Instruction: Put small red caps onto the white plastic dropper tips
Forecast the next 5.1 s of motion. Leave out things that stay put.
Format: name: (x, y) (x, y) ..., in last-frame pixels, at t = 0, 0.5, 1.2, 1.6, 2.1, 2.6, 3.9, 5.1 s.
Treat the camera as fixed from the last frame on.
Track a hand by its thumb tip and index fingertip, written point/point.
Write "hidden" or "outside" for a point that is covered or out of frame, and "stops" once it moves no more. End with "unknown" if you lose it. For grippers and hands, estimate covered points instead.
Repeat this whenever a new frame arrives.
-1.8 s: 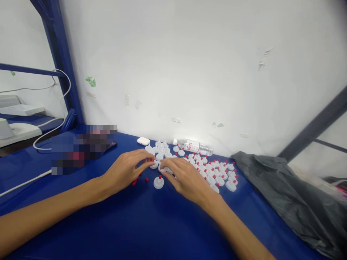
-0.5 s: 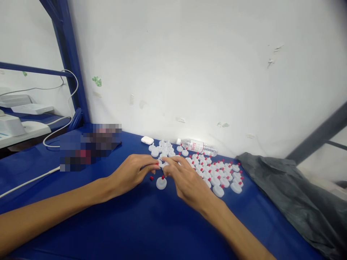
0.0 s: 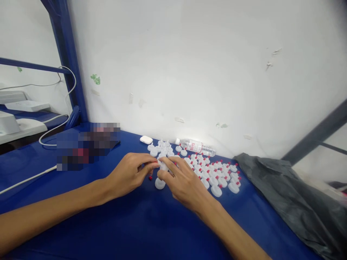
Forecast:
white plastic dropper tip: (157, 164) (157, 164) (157, 164) (157, 164) (153, 169) (154, 166) (150, 169) (163, 167)
small red cap: (158, 165) (166, 163) (166, 163) (166, 163) (166, 163) hidden hidden hidden
left hand: (157, 162)/(155, 172) (149, 179)/(153, 179) (152, 166)/(153, 169) (153, 168)/(154, 170) (153, 162)/(158, 166) (154, 162)/(158, 164) (155, 163)/(157, 166) (163, 158)/(159, 160)
right hand: (169, 173)/(152, 175) (176, 163)/(167, 153) (176, 166)/(163, 160) (175, 167)/(166, 158) (177, 166)/(163, 162) (165, 173)/(154, 174) (158, 177)/(158, 179) (163, 170)/(156, 164)

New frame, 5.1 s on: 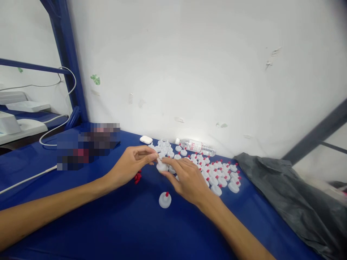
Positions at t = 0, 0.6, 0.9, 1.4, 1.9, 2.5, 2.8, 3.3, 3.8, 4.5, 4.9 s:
white plastic dropper tip: (162, 166) (165, 165) (166, 167) (159, 172) (160, 172) (169, 166) (165, 176) hidden hidden hidden hidden
white plastic dropper tip: hidden hidden hidden hidden hidden (153, 152) (153, 152) (150, 160) (159, 163) (166, 170) (167, 168)
small red cap: (157, 157) (160, 164) hidden hidden hidden (169, 161) (163, 171) hidden hidden hidden hidden
left hand: (162, 157)/(158, 159) (163, 167)/(159, 164) (163, 170)/(165, 158) (159, 170)/(167, 165) (162, 172)/(168, 164) (147, 153)/(151, 152) (145, 157)/(157, 150) (150, 158)/(156, 155) (158, 160)/(157, 162) unknown
right hand: (162, 169)/(156, 163) (166, 167)/(156, 157) (167, 168)/(156, 157) (165, 174)/(150, 166) (162, 173)/(148, 166) (169, 170)/(163, 159) (162, 180)/(160, 171) (151, 193)/(153, 184) (158, 175)/(159, 160) (163, 173)/(156, 163) (165, 170)/(163, 165)

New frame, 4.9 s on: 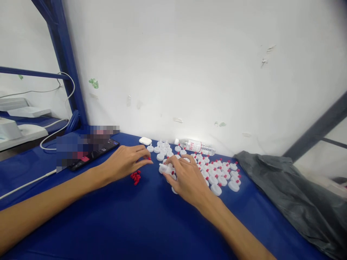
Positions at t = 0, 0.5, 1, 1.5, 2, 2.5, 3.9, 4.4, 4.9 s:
white plastic dropper tip: (165, 169) (163, 174) (162, 173) (162, 174) (161, 180) (159, 181) (164, 165) (166, 167) (168, 165)
small red cap: (149, 158) (154, 170) (153, 169) (153, 169) (154, 175) (151, 175) hidden hidden hidden
left hand: (151, 160)/(148, 160) (156, 175)/(154, 173) (156, 172)/(153, 172) (158, 171)/(151, 177) (161, 176)/(144, 186) (158, 177)/(140, 186) (163, 160)/(158, 164) (141, 173)/(141, 172) (157, 159)/(155, 161)
right hand: (164, 171)/(161, 166) (159, 178)/(157, 173) (157, 177)/(156, 173) (156, 178)/(155, 173) (156, 183)/(157, 183) (153, 185)/(153, 186) (158, 169)/(160, 155) (162, 167)/(162, 160) (164, 167)/(162, 157)

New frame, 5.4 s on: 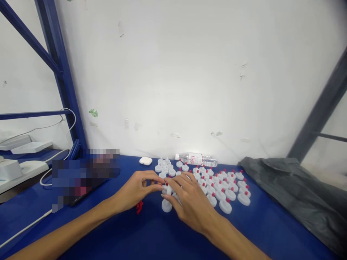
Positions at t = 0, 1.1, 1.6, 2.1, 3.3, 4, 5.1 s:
white plastic dropper tip: hidden hidden hidden (164, 184) (170, 184) stops
left hand: (165, 186)/(165, 188) (147, 171)/(140, 178) (153, 180)/(167, 171) (160, 178)/(161, 180) (165, 183)/(164, 182) (163, 178)/(165, 179) (164, 180)/(165, 179)
right hand: (166, 193)/(162, 181) (166, 187)/(162, 179) (166, 187)/(162, 183) (164, 189)/(162, 179) (170, 186)/(168, 184) (170, 186)/(169, 181) (168, 186)/(166, 181)

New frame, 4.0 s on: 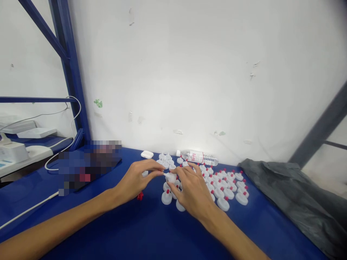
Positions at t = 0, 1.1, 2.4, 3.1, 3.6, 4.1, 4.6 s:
white plastic dropper tip: (171, 177) (170, 177) (167, 177) (167, 180) (168, 181) (166, 184) (165, 186)
left hand: (164, 172)/(165, 173) (165, 174)/(165, 173) (159, 179)/(153, 191) (160, 174)/(155, 187) (161, 168)/(150, 182) (162, 173)/(153, 189) (162, 174)/(154, 190)
right hand: (170, 180)/(169, 176) (168, 180)/(167, 175) (164, 189)/(158, 184) (165, 184)/(163, 170) (167, 182)/(163, 176) (164, 188)/(162, 179) (164, 188)/(158, 177)

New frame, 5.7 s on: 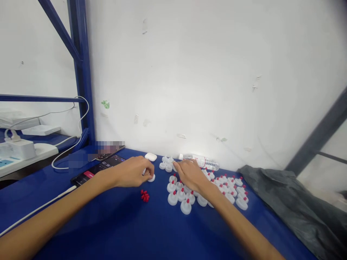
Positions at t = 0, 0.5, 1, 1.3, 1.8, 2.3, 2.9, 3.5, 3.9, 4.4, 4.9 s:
white plastic dropper tip: (151, 177) (145, 170) (145, 170) (145, 170) (145, 170) (145, 170) (145, 170) (145, 170) hidden hidden hidden
white plastic dropper tip: hidden (182, 170) (170, 175) (170, 177) (170, 180) (169, 180) (169, 176) hidden hidden hidden hidden
small red cap: hidden (148, 192) (164, 170) (166, 173) hidden hidden hidden hidden hidden hidden hidden
left hand: (149, 176)/(149, 180) (147, 189)/(148, 194) (167, 173)/(167, 173) (170, 174)/(167, 173) (167, 177)/(162, 186) (166, 180)/(159, 191) (167, 172)/(162, 183) (154, 194)/(153, 195) (157, 179)/(160, 182) (157, 173)/(162, 175) (155, 174)/(162, 175)
right hand: (174, 162)/(177, 175) (180, 172)/(175, 165) (175, 185)/(163, 181) (172, 186)/(164, 184) (180, 191)/(169, 196) (177, 197)/(166, 197) (181, 188)/(166, 186) (174, 164)/(179, 178) (177, 157)/(178, 165) (179, 166)/(176, 170) (171, 162)/(172, 168)

